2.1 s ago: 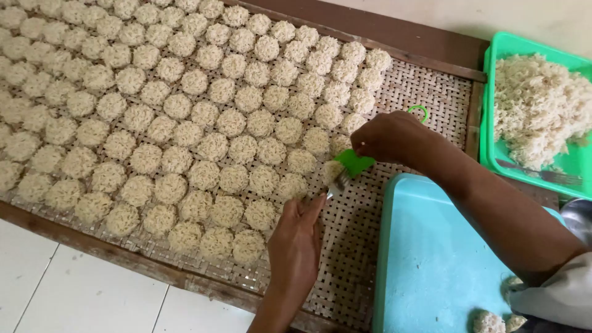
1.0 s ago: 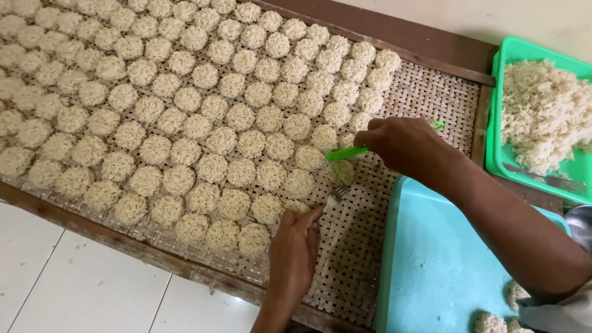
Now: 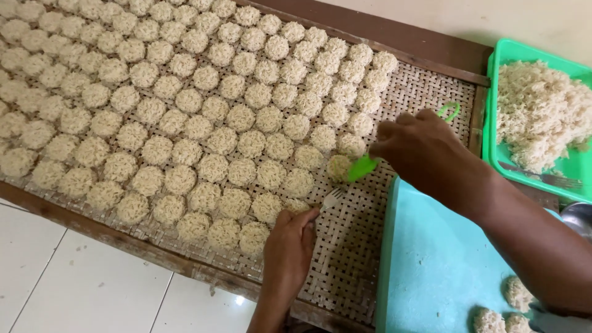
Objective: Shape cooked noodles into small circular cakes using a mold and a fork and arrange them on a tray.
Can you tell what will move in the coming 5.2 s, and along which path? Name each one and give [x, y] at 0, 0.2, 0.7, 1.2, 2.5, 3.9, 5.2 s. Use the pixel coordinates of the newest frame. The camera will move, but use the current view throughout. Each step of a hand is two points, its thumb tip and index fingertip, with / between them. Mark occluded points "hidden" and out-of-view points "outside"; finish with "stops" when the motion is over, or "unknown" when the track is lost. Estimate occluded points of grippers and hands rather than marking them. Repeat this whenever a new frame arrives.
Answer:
green plastic spatula: [372, 161] [367, 171] [351, 170] [370, 148] [352, 180] [575, 190] outside
metal fork: [325, 205] [322, 204] [316, 209] [318, 195] [314, 202] [362, 215] [391, 211]
light blue plastic tray: [475, 268] [475, 268] [475, 268] [475, 268] [475, 268] [475, 268] [492, 287]
round noodle cake: [339, 167] [341, 168] [336, 163] [339, 167] [338, 164] [356, 170] [356, 170]
left hand: [310, 225]/[316, 212] [307, 221]/[315, 207] [301, 228]/[308, 214] [303, 216]/[310, 202] [295, 227]/[304, 210] [341, 238]/[336, 229] [385, 244]/[374, 206]
right hand: [389, 153]/[380, 158] [387, 167]/[374, 165] [376, 167]/[360, 159] [391, 147]/[378, 142] [369, 189]/[359, 172] outside outside

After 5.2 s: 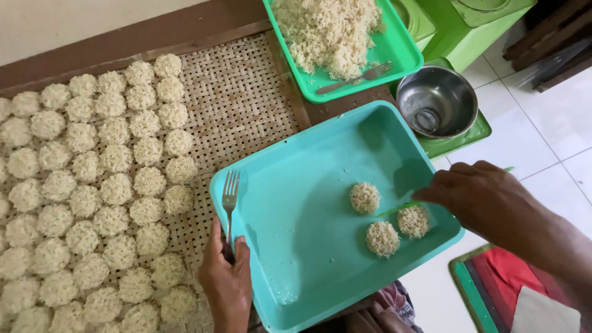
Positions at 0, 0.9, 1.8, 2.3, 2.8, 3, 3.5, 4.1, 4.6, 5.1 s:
green plastic spatula: [413, 203] [397, 131] [375, 155] [383, 125] [368, 136] [371, 147] [410, 142] [361, 156] [322, 170] [191, 195]
metal fork: [229, 211] [238, 211] [240, 210] [240, 209] [239, 201] [234, 198] [230, 200] [229, 200] [215, 208] [79, 312]
light blue plastic tray: [333, 215] [338, 217] [338, 214] [338, 215] [336, 221] [337, 220] [338, 220] [338, 219] [332, 223] [305, 223]
round noodle cake: [364, 198] [356, 140] [340, 154] [340, 146] [350, 163] [355, 164] [356, 162] [323, 161] [290, 176] [171, 231]
left hand: [242, 244]/[213, 218] [246, 244]/[221, 221] [251, 243]/[222, 221] [249, 242]/[221, 219] [251, 236]/[220, 210] [250, 235]/[221, 211] [247, 233]/[222, 208] [247, 237]/[218, 209] [233, 249]/[214, 222] outside/[72, 329]
right hand: [452, 211]/[417, 197] [417, 140]/[402, 122] [403, 157]/[381, 141] [416, 134]/[394, 116] [392, 138]/[372, 131] [403, 156]/[368, 143] [450, 155]/[417, 129] [377, 154]/[368, 151] [336, 166]/[324, 164] [194, 178]/[184, 185]

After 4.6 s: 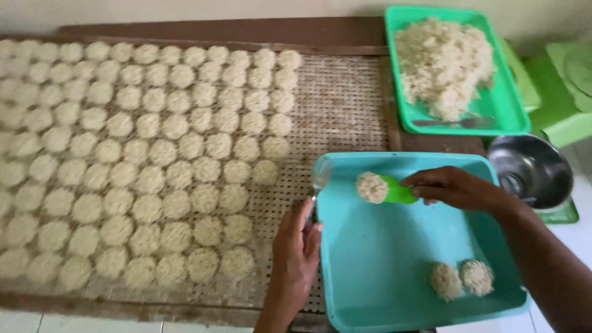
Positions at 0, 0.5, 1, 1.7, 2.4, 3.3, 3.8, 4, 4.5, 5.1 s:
green plastic spatula: [403, 192] [288, 173] [257, 179] [270, 172] [259, 176] [481, 234] [447, 258] [424, 209] [425, 262] [441, 227]
metal fork: [316, 190] [189, 233] [230, 219] [233, 245] [234, 241] [323, 211] [327, 209] stops
light blue plastic tray: [418, 240] [390, 232] [390, 232] [390, 232] [390, 232] [417, 234] [434, 232] [435, 235] [420, 229] [417, 229]
round noodle cake: [372, 188] [263, 198] [237, 201] [238, 204] [248, 201] [267, 199] stops
round noodle cake: [446, 280] [446, 280] [446, 280] [446, 280] [446, 280] [446, 280] [433, 285] [413, 250] [411, 239] [410, 246]
left hand: [320, 230]/[312, 201] [182, 269]/[180, 244] [218, 244]/[223, 227] [218, 276]/[228, 254] [221, 273]/[227, 256] [327, 245]/[316, 221] [333, 244]/[324, 219] stops
right hand: [420, 193]/[406, 187] [297, 159]/[285, 164] [265, 168]/[264, 172] [281, 162]/[279, 159] [280, 168]/[269, 164] [501, 224]/[488, 215] [454, 246]/[450, 247] [443, 202]/[431, 202] [457, 277]/[430, 250] [464, 235]/[451, 225]

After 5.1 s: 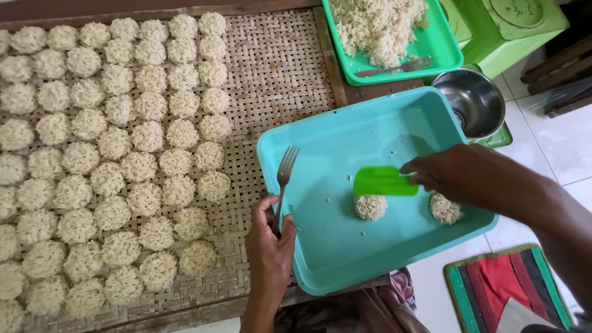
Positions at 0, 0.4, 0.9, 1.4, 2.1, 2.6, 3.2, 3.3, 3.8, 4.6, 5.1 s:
green plastic spatula: [396, 181] [397, 174] [388, 169] [401, 193] [391, 158] [403, 146] [436, 149] [446, 153] [382, 166] [325, 146] [212, 206]
metal fork: [282, 187] [280, 187] [280, 185] [279, 184] [278, 181] [276, 180] [279, 182] [279, 180] [281, 177] [189, 207] [169, 273]
light blue plastic tray: [374, 189] [372, 187] [372, 185] [371, 186] [374, 186] [372, 184] [376, 190] [375, 190] [372, 192] [361, 190] [361, 190]
round noodle cake: [370, 205] [370, 201] [372, 200] [369, 184] [376, 175] [372, 173] [372, 173] [372, 173] [357, 176] [301, 165] [199, 235]
left hand: [292, 220]/[279, 201] [292, 221]/[276, 200] [291, 220]/[275, 197] [289, 216]/[260, 185] [288, 216]/[263, 185] [287, 215]/[261, 184] [290, 216]/[263, 184] [291, 214]/[265, 183] [293, 211]/[269, 180] [188, 247]/[191, 216] [158, 315]/[158, 289]
right hand: [417, 185]/[405, 177] [434, 177]/[411, 165] [418, 159]/[394, 159] [437, 196]/[413, 186] [409, 167]/[393, 158] [434, 151]/[411, 143] [459, 157]/[444, 144] [463, 152]/[454, 149] [392, 160]/[382, 160] [337, 140]/[327, 137] [216, 197]/[218, 200]

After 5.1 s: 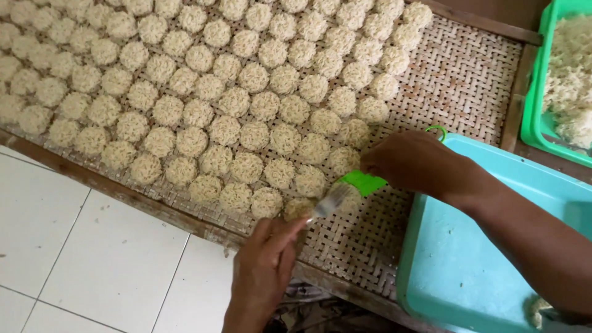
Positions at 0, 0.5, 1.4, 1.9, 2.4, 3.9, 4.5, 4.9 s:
green plastic spatula: [370, 179] [365, 170] [364, 162] outside outside [590, 254] [585, 268] [583, 264]
metal fork: [318, 213] [328, 208] [312, 223] [391, 240] [532, 330] [484, 242] [486, 244] [493, 245]
round noodle cake: [540, 312] [540, 312] [540, 312] [540, 312] [540, 312] [476, 225] [479, 225] [481, 229]
left hand: [293, 238]/[305, 219] [307, 230]/[318, 211] [289, 246]/[301, 230] [353, 265]/[372, 245] [477, 326]/[507, 315] [447, 256]/[465, 239] [449, 257]/[470, 241] [454, 257]/[474, 241]
right hand: [379, 174]/[378, 177] [382, 159]/[374, 168] [387, 158]/[364, 154] outside outside outside outside outside

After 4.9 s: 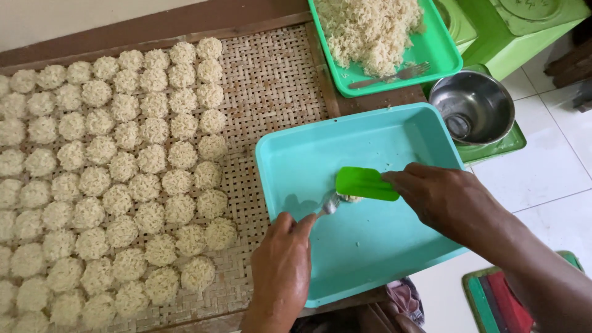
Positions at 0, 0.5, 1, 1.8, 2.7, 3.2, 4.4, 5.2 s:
green plastic spatula: [379, 186] [372, 184] [388, 184] [395, 189] [387, 159] [376, 175] [384, 185] [386, 163]
right hand: [408, 194]/[386, 175] [398, 190]/[379, 174] [415, 188]/[391, 171] [419, 189]/[405, 183] [410, 163]/[397, 149] [396, 186]/[381, 174] [408, 192]/[392, 178] [406, 158]/[394, 154]

